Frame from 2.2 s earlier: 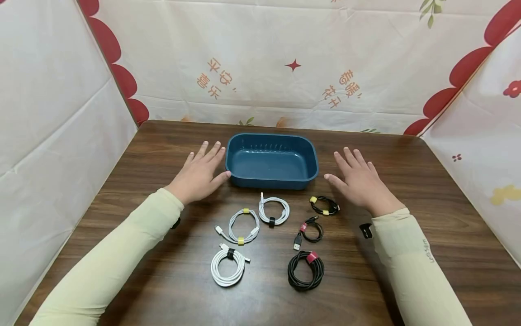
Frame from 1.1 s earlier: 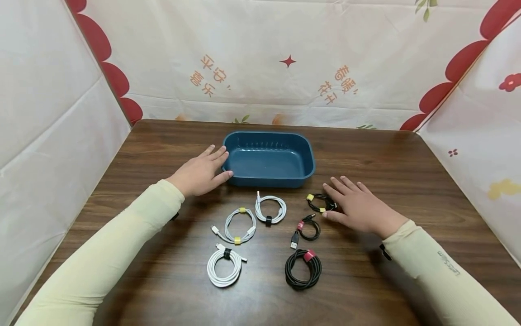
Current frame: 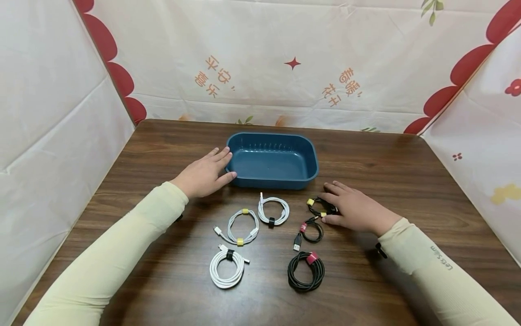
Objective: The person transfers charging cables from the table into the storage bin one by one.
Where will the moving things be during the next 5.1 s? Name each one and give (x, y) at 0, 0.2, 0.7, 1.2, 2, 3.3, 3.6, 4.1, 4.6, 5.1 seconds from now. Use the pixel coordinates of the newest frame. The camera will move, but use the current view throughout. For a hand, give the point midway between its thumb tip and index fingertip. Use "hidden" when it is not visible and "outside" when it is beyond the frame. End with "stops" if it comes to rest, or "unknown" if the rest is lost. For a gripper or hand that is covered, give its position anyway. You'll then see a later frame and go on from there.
small black cable with yellow ties: (322, 206) (322, 207) (327, 199) (327, 188) (320, 177) (287, 153) (275, 152) (258, 155) (253, 149) (248, 151)
right hand: (328, 207) (329, 206) (335, 199) (335, 189) (328, 178) (295, 155) (282, 154) (266, 155) (261, 150) (256, 151)

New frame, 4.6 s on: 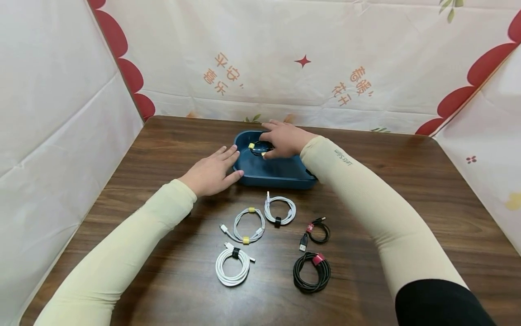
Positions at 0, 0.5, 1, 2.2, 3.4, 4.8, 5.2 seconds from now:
small black cable with yellow ties: (261, 149) (256, 150) (252, 158) stops
right hand: (269, 149) (264, 150) (262, 152) (259, 149) (295, 247) (312, 276) (313, 276)

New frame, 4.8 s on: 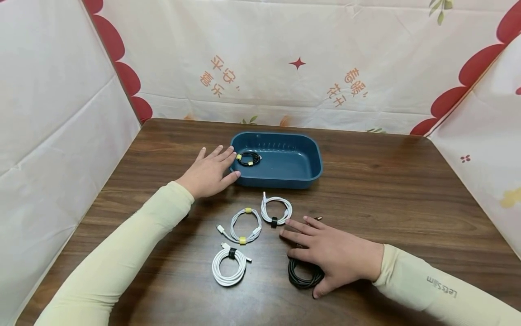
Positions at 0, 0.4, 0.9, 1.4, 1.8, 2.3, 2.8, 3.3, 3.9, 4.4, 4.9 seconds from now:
large black cable coil with red tie: (306, 269) (305, 269) (301, 257) (294, 229) (286, 209) (284, 178) (281, 161) (277, 151) (271, 151) stops
right hand: (308, 275) (309, 274) (304, 261) (296, 232) (291, 215) (289, 183) (287, 166) (283, 155) (277, 155) stops

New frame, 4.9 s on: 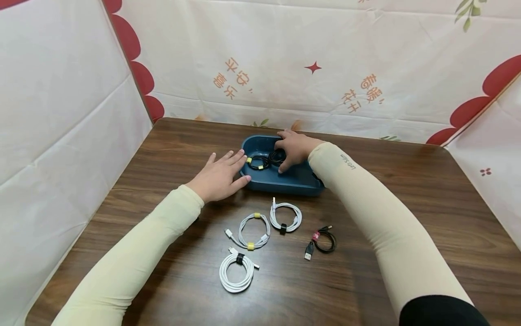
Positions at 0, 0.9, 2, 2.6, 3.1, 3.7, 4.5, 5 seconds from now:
small white cable coil with black tie: (286, 217) (286, 217) (286, 217) (286, 217) (285, 216) (285, 216) (281, 212) (280, 188)
right hand: (284, 160) (290, 151) (293, 202) (290, 219) (288, 219) (289, 219) (287, 213) (285, 190)

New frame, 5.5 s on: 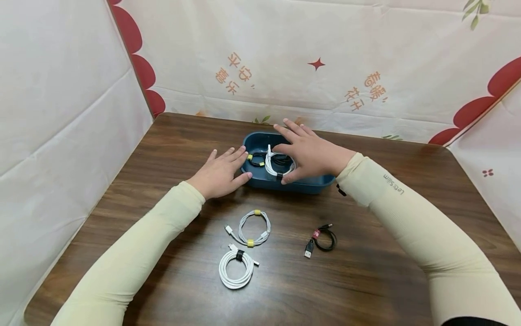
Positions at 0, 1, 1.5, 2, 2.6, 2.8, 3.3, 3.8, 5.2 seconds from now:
small white cable coil with black tie: (280, 164) (264, 166) (261, 169) stops
right hand: (285, 167) (269, 165) (267, 171) (275, 153) (327, 162) (333, 169) unknown

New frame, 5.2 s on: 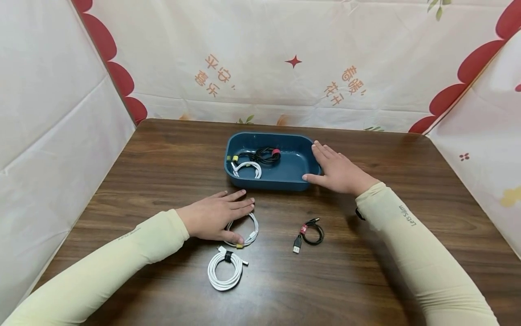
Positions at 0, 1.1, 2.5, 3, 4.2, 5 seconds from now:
white cable with yellow ties: (242, 228) (243, 229) (277, 155) (289, 157) (294, 164) (294, 164)
left hand: (257, 223) (256, 231) (292, 158) (301, 159) (306, 155) (296, 176)

